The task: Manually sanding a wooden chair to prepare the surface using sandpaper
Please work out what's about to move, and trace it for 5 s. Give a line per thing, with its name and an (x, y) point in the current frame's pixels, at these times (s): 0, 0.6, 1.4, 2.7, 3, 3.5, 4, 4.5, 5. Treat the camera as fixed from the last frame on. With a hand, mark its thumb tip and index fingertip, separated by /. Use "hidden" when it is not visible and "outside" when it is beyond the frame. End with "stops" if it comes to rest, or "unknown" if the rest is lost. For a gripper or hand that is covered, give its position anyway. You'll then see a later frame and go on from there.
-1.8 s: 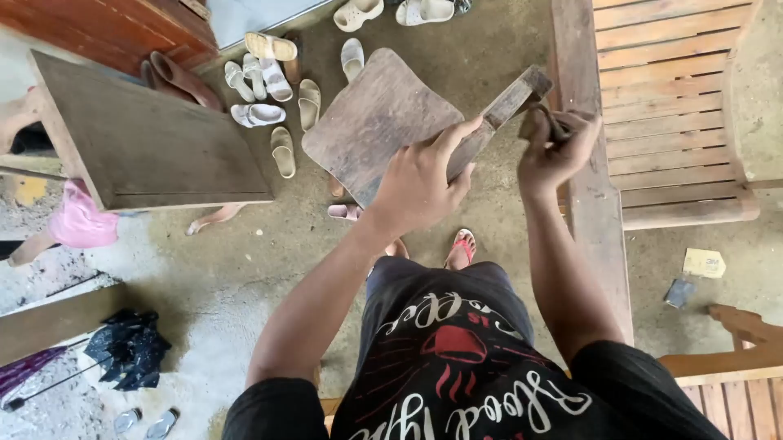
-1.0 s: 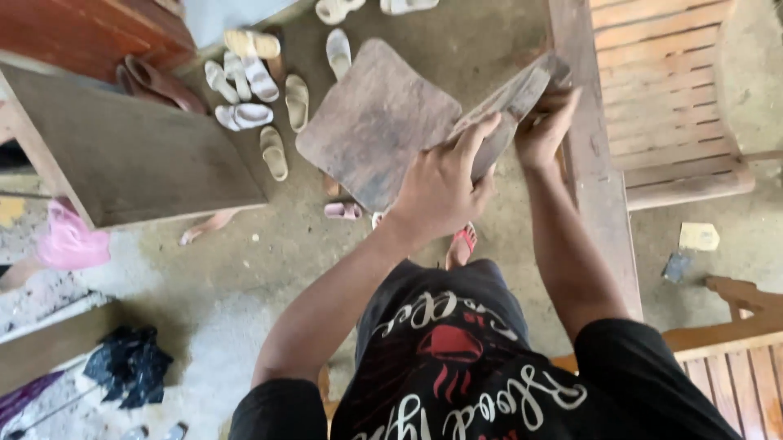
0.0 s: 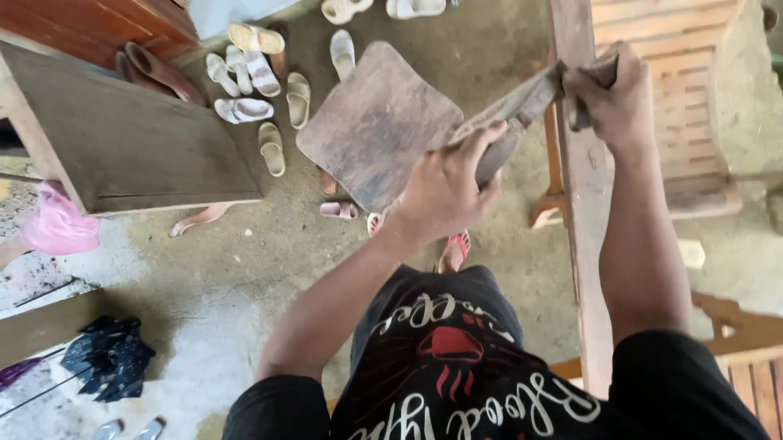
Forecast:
wooden chair: (418, 132) (417, 142) (483, 149) (418, 176) (402, 183) (371, 191) (328, 209) (382, 170) (409, 160)
folded piece of sandpaper: (587, 88) (576, 179) (501, 220) (521, 130) (501, 133) (421, 239) (345, 270) (359, 238) (344, 237)
left hand: (492, 171)/(502, 130) (494, 174)/(506, 143) (515, 258)/(511, 244) (410, 248)/(386, 240) (411, 247)/(392, 231) (391, 275)/(379, 232) (346, 294)/(347, 226) (358, 245)/(376, 229) (351, 238)/(353, 227)
right hand: (571, 75)/(607, 80) (560, 164)/(573, 164) (506, 222)/(500, 217) (523, 147)/(510, 131) (526, 165)/(505, 137) (451, 212)/(421, 213) (366, 254)/(365, 246) (497, 68)/(496, 62) (516, 96)/(521, 94)

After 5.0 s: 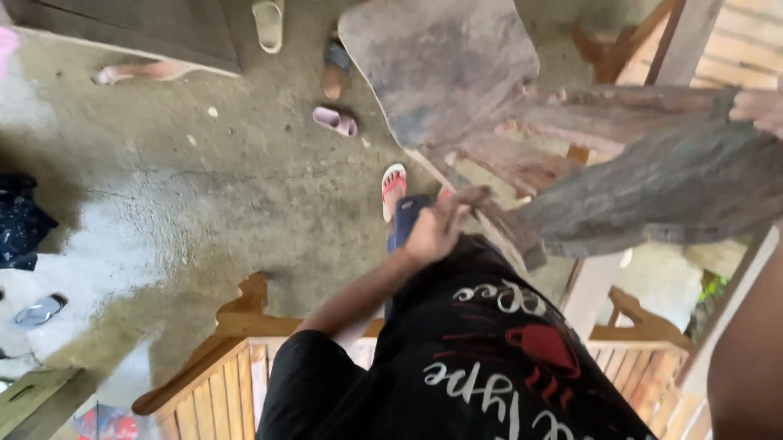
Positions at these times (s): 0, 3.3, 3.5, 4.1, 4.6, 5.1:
wooden chair: (508, 110) hidden (520, 122) (550, 145) (575, 161) (559, 143)
folded piece of sandpaper: (469, 198) (563, 256) (492, 214) (569, 275) (578, 253) (560, 239)
left hand: (483, 205)/(482, 190) (538, 272)/(551, 269) (485, 229)/(496, 222) (567, 275)/(584, 255) (622, 272)/(607, 197) (590, 242)/(602, 195)

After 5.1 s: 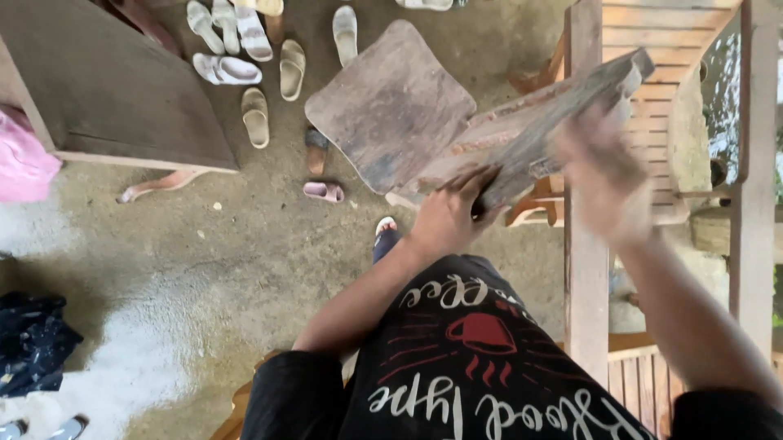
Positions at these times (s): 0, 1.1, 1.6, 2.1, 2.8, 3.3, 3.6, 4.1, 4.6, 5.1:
wooden chair: (455, 137) (508, 81) (511, 86) (518, 95) (518, 97) (519, 102) (519, 103) (529, 99) stops
folded piece of sandpaper: (478, 208) (602, 183) (598, 171) (592, 164) (617, 151) (674, 100) (679, 26) (678, 11) stops
left hand: (501, 203)/(496, 165) (594, 132)/(586, 136) (589, 135)/(584, 139) (596, 148)/(583, 148) (598, 130)/(589, 135) (589, 137)/(583, 137) (609, 112)/(579, 134) (597, 132)/(590, 136) (595, 132)/(588, 136) (652, 98)/(603, 116)
right hand: (587, 128)/(557, 143) (619, 176)/(611, 180) (613, 163)/(601, 163) (607, 158)/(597, 155) (638, 141)/(631, 153) (706, 91)/(676, 100) (703, 26)/(691, 17) (708, 1)/(668, 6) stops

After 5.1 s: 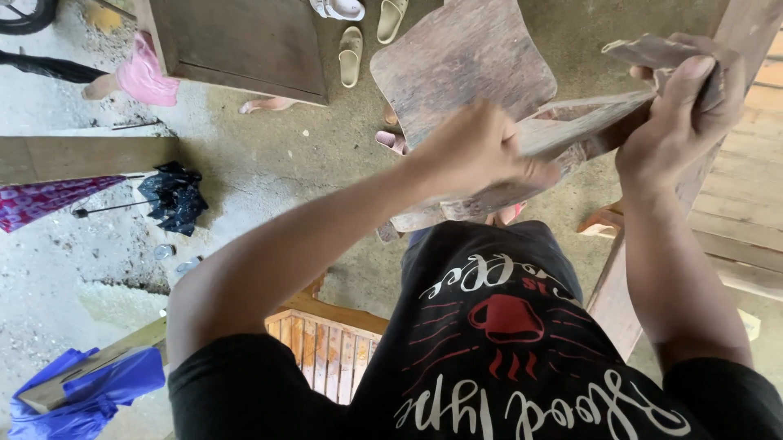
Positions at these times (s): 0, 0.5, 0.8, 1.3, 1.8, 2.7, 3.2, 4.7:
wooden chair: (514, 112) (467, 122) (467, 122) (447, 122) (433, 146) (447, 120) (459, 110) (459, 119)
folded piece of sandpaper: (663, 55) (622, 129) (590, 214) (530, 270) (507, 308) (519, 196) (477, 218) (454, 230)
left hand: (560, 171)/(495, 176) (604, 137)/(548, 164) (524, 220)/(525, 216) (486, 190)/(511, 192) (487, 184)/(507, 191) (584, 108)/(553, 142) (597, 111)/(560, 150) (594, 109)/(559, 149)
right hand: (704, 59)/(675, 44) (540, 222)/(609, 155) (572, 202)/(566, 198) (542, 260)/(536, 270) (521, 302)/(519, 296) (530, 163)/(526, 196) (477, 193)/(485, 216) (463, 208)/(474, 231)

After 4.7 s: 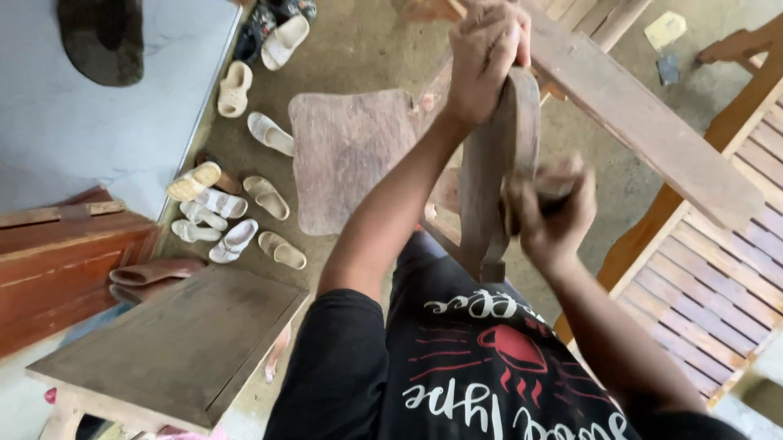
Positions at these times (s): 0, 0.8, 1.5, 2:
folded piece of sandpaper: (538, 198) (525, 201) (562, 163) (558, 171)
left hand: (511, 21)/(519, 69) (512, 42)/(519, 74) (512, 33)/(522, 71) (511, 32)/(517, 70)
right hand: (520, 181)/(550, 179) (491, 206)/(533, 193) (541, 137)/(569, 157) (537, 158)/(561, 179)

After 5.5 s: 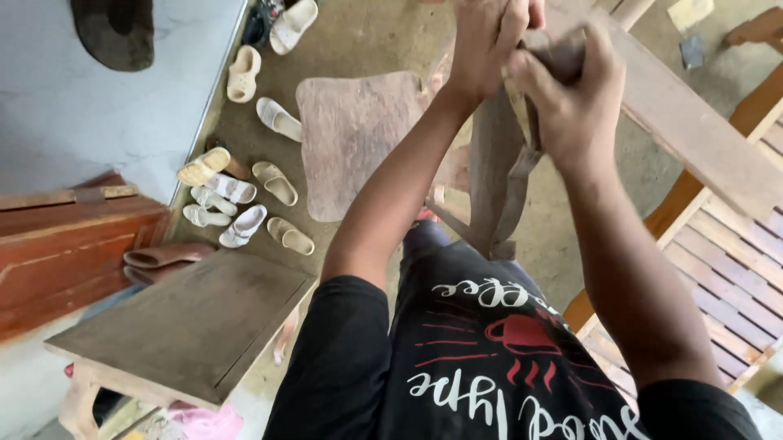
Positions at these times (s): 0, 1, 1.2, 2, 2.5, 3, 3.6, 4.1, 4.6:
wooden chair: (422, 144) (458, 146) (457, 148) (456, 152) (450, 154) (453, 155) (448, 154) (439, 156) (438, 163)
folded piece of sandpaper: (551, 71) (583, 242) (582, 243) (578, 240) (577, 230) (574, 230) (598, 199) (571, 101) (565, 123)
left hand: outside/(530, 30) (523, 116)/(539, 34) (524, 115)/(539, 30) (522, 116)/(540, 28) (519, 113)/(533, 24) (517, 117)/(533, 31) (534, 90)/(539, 37) (506, 69)/(539, 36) (513, 64)/(537, 33)
right hand: (523, 67)/(566, 91) (578, 220)/(589, 236) (577, 220)/(588, 235) (575, 218)/(589, 236) (582, 214)/(587, 222) (578, 214)/(583, 223) (590, 187)/(598, 190) (537, 81)/(575, 98) (536, 111)/(564, 115)

